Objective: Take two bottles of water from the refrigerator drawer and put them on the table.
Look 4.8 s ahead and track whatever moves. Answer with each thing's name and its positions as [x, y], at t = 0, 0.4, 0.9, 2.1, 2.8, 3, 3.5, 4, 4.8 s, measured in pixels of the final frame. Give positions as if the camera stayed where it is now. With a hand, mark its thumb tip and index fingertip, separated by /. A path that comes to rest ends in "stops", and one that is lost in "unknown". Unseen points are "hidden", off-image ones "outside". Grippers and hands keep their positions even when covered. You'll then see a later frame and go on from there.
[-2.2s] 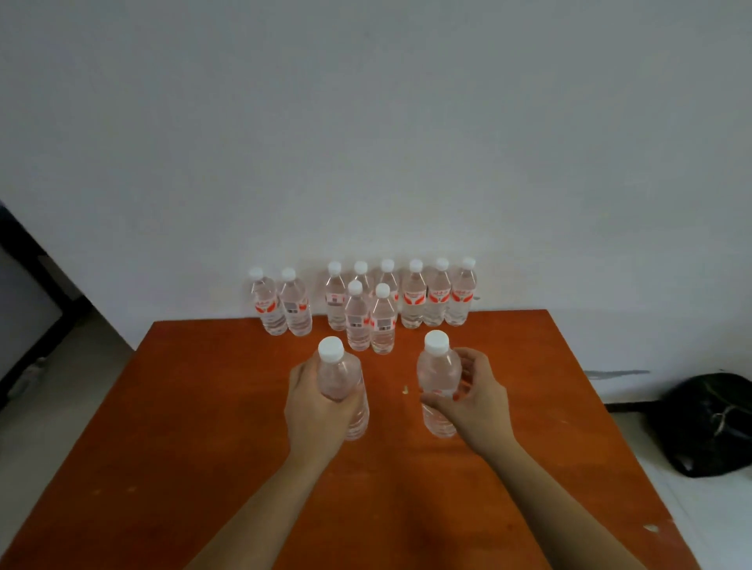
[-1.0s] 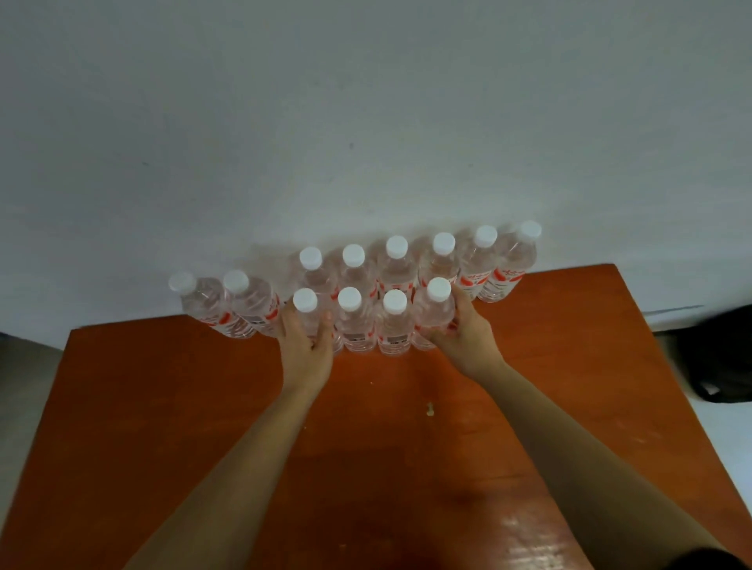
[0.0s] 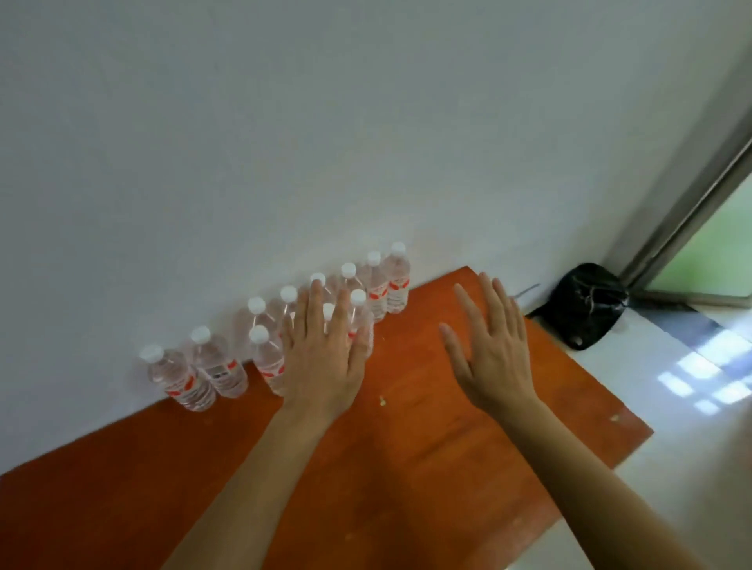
left hand: [362, 323]/[340, 284] outside/[743, 333] unknown
right hand: [446, 325]/[460, 286] outside unknown

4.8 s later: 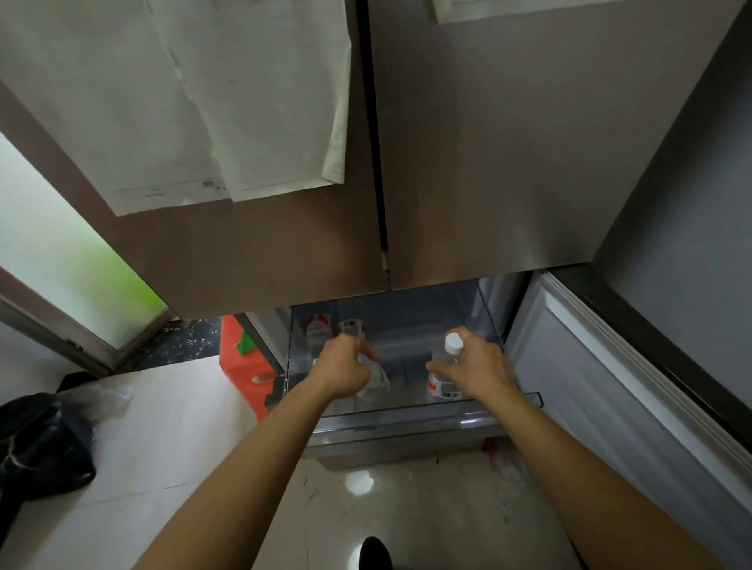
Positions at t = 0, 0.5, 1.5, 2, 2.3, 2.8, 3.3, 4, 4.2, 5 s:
clear water bottle with white cap: [367, 371] [386, 375] [83, 562] hidden hidden hidden hidden hidden hidden hidden
clear water bottle with white cap: [445, 369] [445, 379] [258, 446] hidden hidden hidden hidden hidden hidden hidden
left hand: [352, 370]/[375, 358] [402, 391]/[391, 355] [117, 552]/outside unknown
right hand: [426, 363]/[447, 343] [422, 374]/[446, 360] [225, 428]/[240, 384] unknown

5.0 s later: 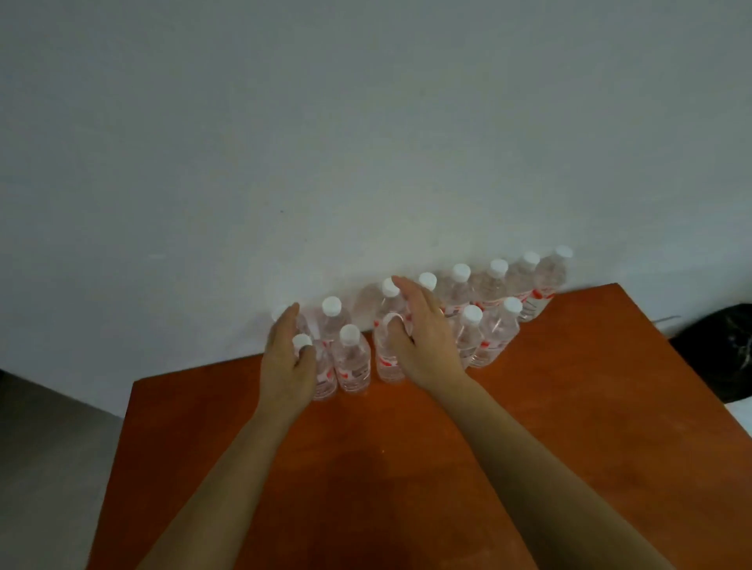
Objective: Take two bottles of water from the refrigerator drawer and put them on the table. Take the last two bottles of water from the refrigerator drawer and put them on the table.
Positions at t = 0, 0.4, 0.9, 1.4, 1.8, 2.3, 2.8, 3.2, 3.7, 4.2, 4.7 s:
left hand: [310, 335]/[298, 303] [668, 359]/[618, 281] unknown
right hand: [394, 313]/[394, 280] outside unknown

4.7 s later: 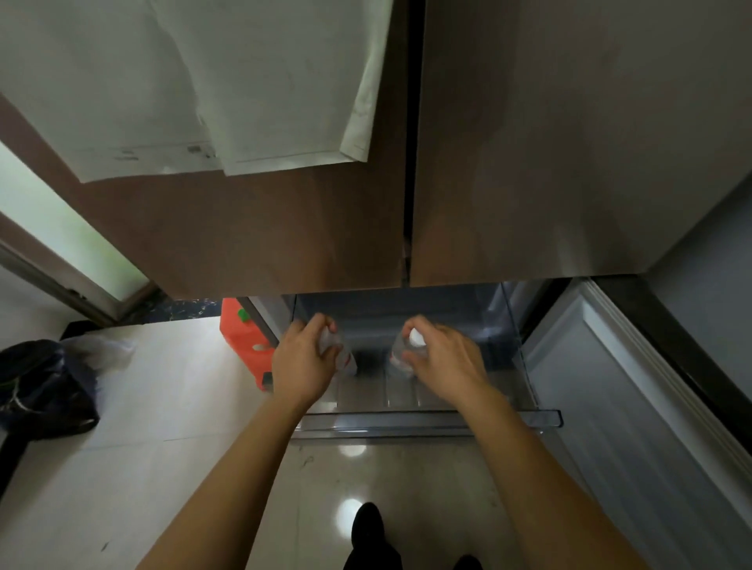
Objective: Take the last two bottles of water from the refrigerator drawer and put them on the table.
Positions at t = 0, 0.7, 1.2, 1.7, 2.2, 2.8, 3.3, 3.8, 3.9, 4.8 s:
clear water bottle with white cap: [336, 353] [348, 369] [326, 359] [116, 561] hidden hidden hidden hidden hidden hidden
clear water bottle with white cap: [405, 351] [424, 367] [425, 348] [197, 540] hidden hidden hidden hidden hidden hidden
left hand: [339, 345]/[329, 329] [373, 390]/[337, 346] [353, 364]/[300, 327] [154, 543]/[13, 513] unknown
right hand: [402, 352]/[406, 335] [407, 388]/[434, 344] [405, 370]/[440, 324] [185, 527]/[172, 415] outside unknown

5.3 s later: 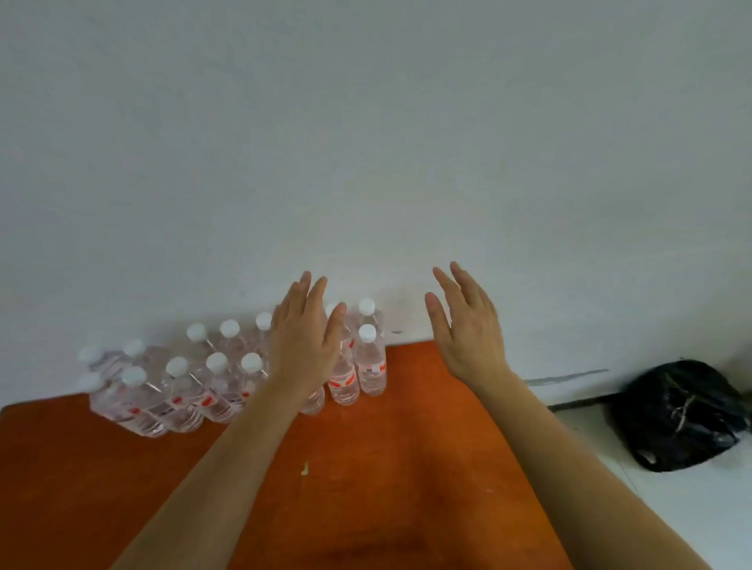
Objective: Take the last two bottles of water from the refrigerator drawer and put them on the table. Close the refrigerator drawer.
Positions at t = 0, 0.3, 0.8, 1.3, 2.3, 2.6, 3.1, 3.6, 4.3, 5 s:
left hand: [342, 303]/[322, 277] [469, 337]/[437, 285] outside unknown
right hand: [433, 297]/[437, 271] [614, 347]/[658, 291] unknown

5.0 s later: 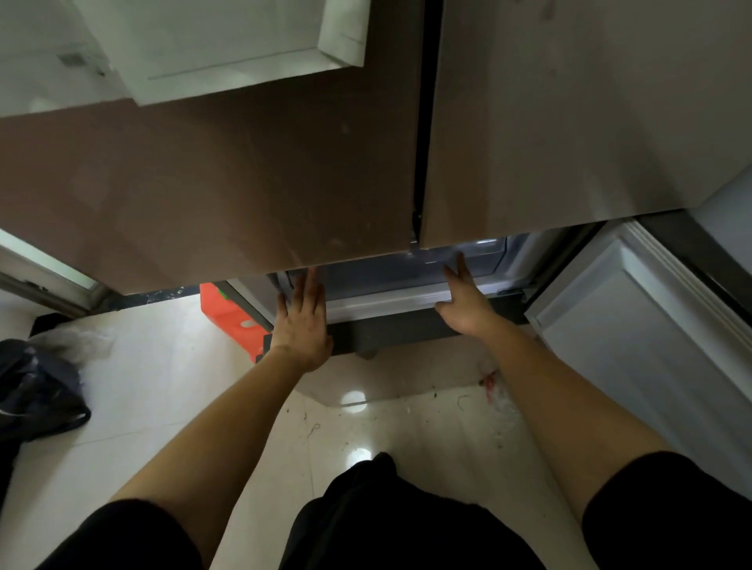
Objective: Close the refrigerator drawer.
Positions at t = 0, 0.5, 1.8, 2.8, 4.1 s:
clear plastic refrigerator drawer: [397, 268] [372, 264] [372, 264] [372, 264] hidden
refrigerator compartment door with white lining: [652, 353] [652, 353] outside [361, 436] [393, 337]
left hand: [335, 335]/[320, 280] [399, 322]/[385, 282] outside [184, 476]/[187, 409] [216, 325]/[139, 275]
right hand: [439, 303]/[443, 257] [574, 297]/[591, 270] outside [300, 444]/[400, 398] [364, 292]/[405, 241]

